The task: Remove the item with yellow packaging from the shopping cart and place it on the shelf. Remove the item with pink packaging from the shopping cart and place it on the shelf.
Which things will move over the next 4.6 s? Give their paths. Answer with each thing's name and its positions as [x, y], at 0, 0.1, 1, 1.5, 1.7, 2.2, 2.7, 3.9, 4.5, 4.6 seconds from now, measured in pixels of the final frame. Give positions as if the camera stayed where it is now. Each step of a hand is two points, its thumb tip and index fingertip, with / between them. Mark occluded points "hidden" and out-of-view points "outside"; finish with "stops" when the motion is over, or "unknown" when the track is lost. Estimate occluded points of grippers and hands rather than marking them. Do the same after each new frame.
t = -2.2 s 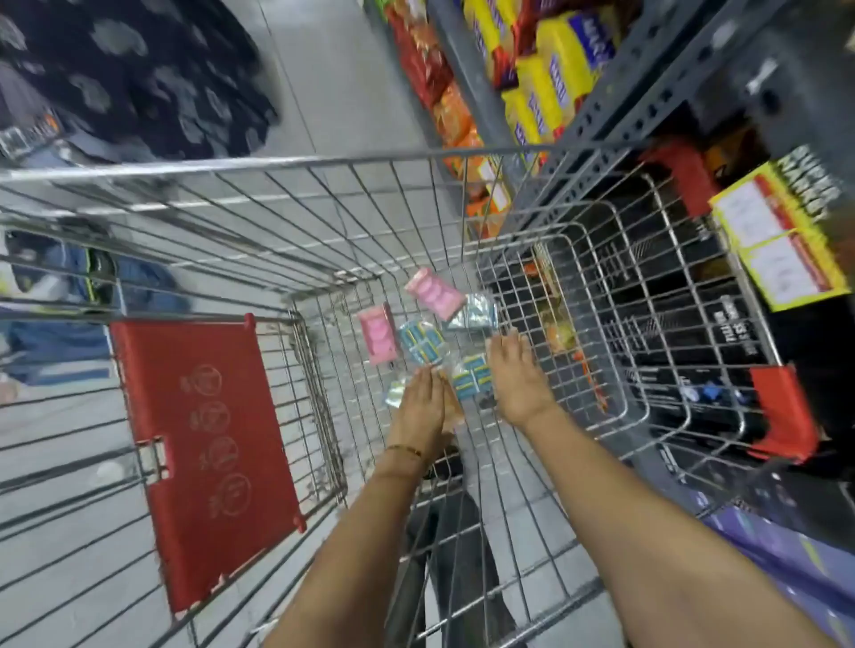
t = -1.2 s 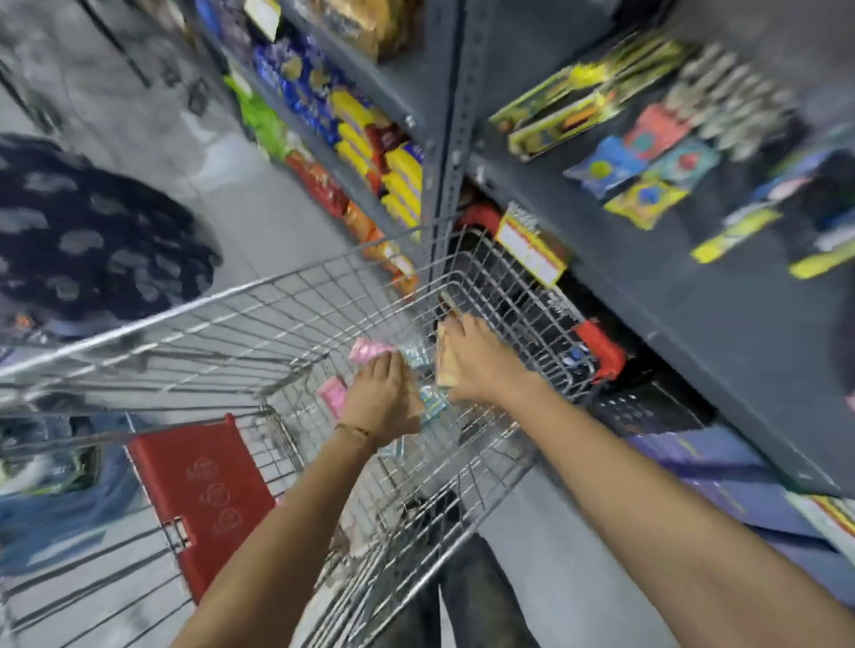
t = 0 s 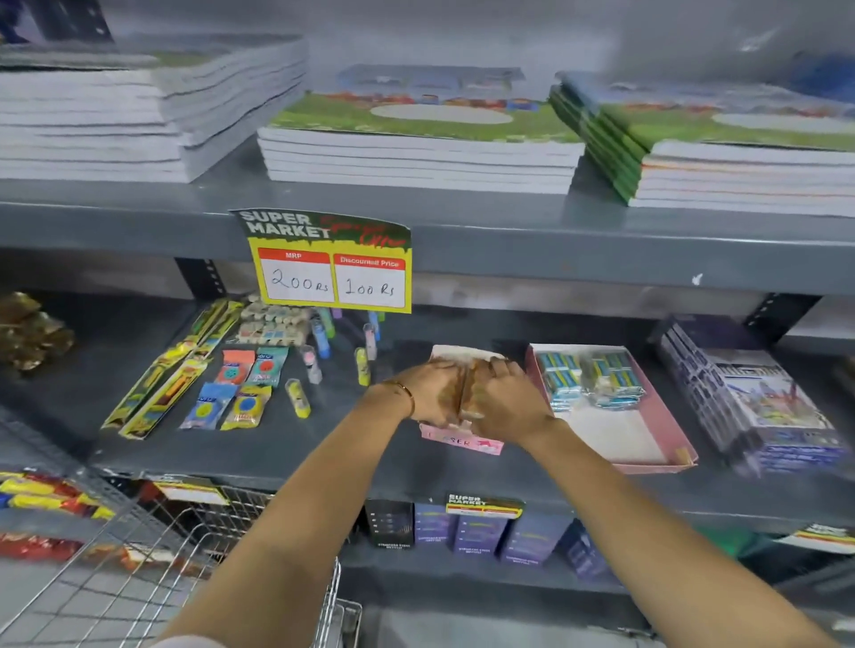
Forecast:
pink packet: outside outside outside outside outside outside outside outside outside [142, 626]
pink packet: outside outside outside outside outside outside outside outside [144, 628] [178, 577]
left hand: [454, 425]/[465, 371] [450, 420]/[460, 380] [426, 400]/[437, 393] [425, 403]/[443, 372] [388, 422]/[379, 378] outside outside outside outside outside/[115, 603]
right hand: [471, 415]/[480, 378] [480, 407]/[478, 391] [492, 408]/[478, 391] [479, 405]/[471, 382] [421, 435]/[410, 399] outside/[131, 643] outside outside outside/[141, 595] [194, 616]/[178, 534]

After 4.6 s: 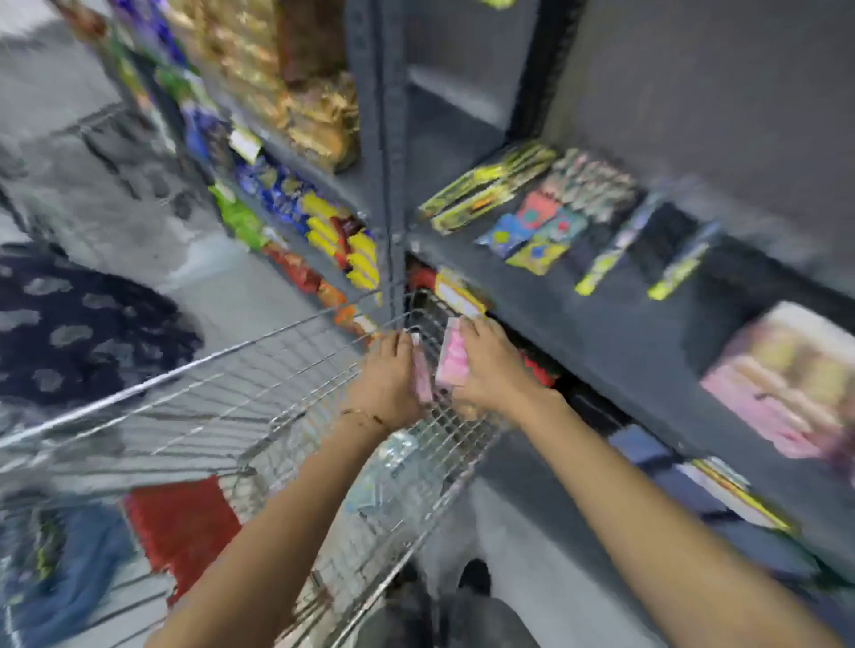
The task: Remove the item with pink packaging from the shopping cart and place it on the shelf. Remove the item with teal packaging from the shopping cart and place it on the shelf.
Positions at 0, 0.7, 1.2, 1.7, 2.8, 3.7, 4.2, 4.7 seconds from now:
pink packet: [421, 370] [837, 361] [803, 348] [799, 348] [811, 345] stops
pink packet: [453, 354] outside [851, 378] [851, 384] outside stops
left hand: [426, 398]/[405, 342] [810, 401]/outside [768, 363]/[812, 332] [767, 361]/[788, 344] [657, 370]/[669, 298] [358, 447]/[331, 414] [373, 452]/[342, 427] [346, 449]/[341, 424]
right hand: [454, 389]/[462, 323] [842, 423]/outside [831, 409]/outside outside/[842, 370] [694, 373]/[705, 331] [383, 410]/[366, 394] [388, 413]/[366, 393] [387, 406]/[381, 409]

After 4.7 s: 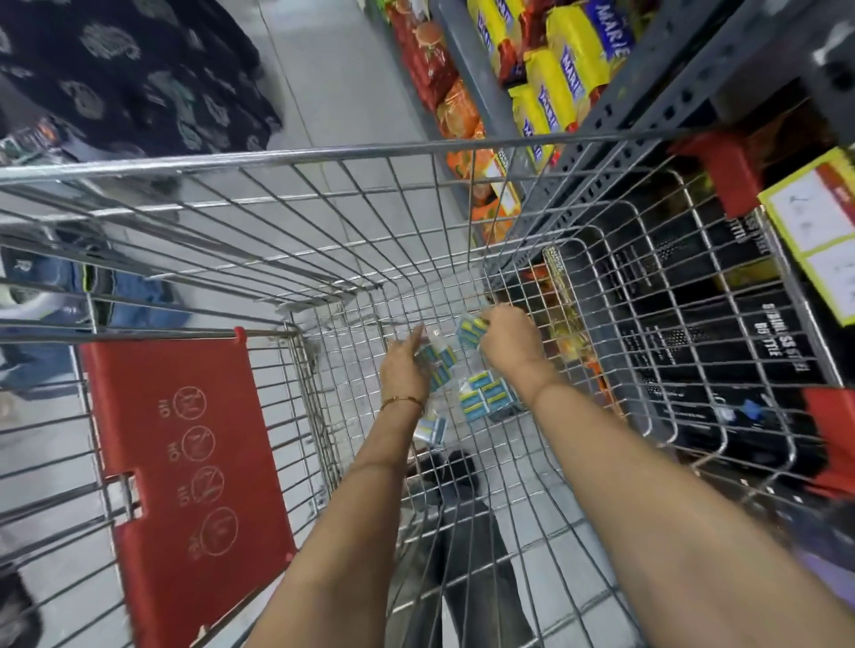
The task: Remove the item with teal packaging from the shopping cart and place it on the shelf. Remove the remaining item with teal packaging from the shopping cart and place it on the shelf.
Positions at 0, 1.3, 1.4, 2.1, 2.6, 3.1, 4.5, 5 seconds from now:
teal striped pack: [436, 361] hidden hidden outside outside outside hidden hidden

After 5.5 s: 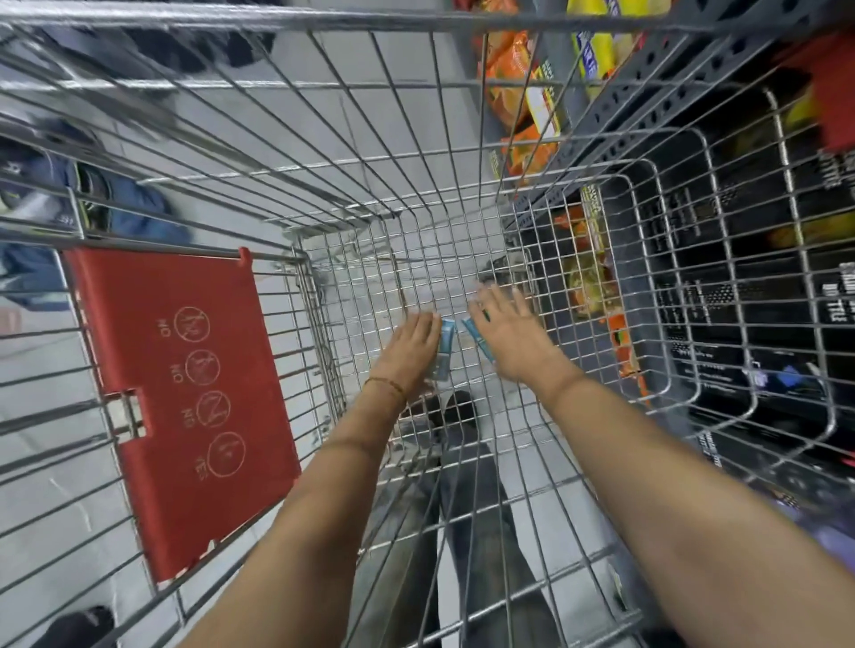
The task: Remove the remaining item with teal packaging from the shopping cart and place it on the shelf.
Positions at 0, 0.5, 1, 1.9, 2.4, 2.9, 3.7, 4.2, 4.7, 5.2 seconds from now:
teal striped pack: [444, 347] [444, 334] [747, 358] outside outside outside outside stops
teal striped pack: [478, 339] [487, 334] outside outside outside outside outside stops
left hand: [431, 379]/[434, 307] [434, 358]/[436, 301] [712, 422]/[788, 290] unknown
right hand: [497, 345]/[470, 289] [494, 369]/[497, 314] outside outside outside outside outside outside outside outside

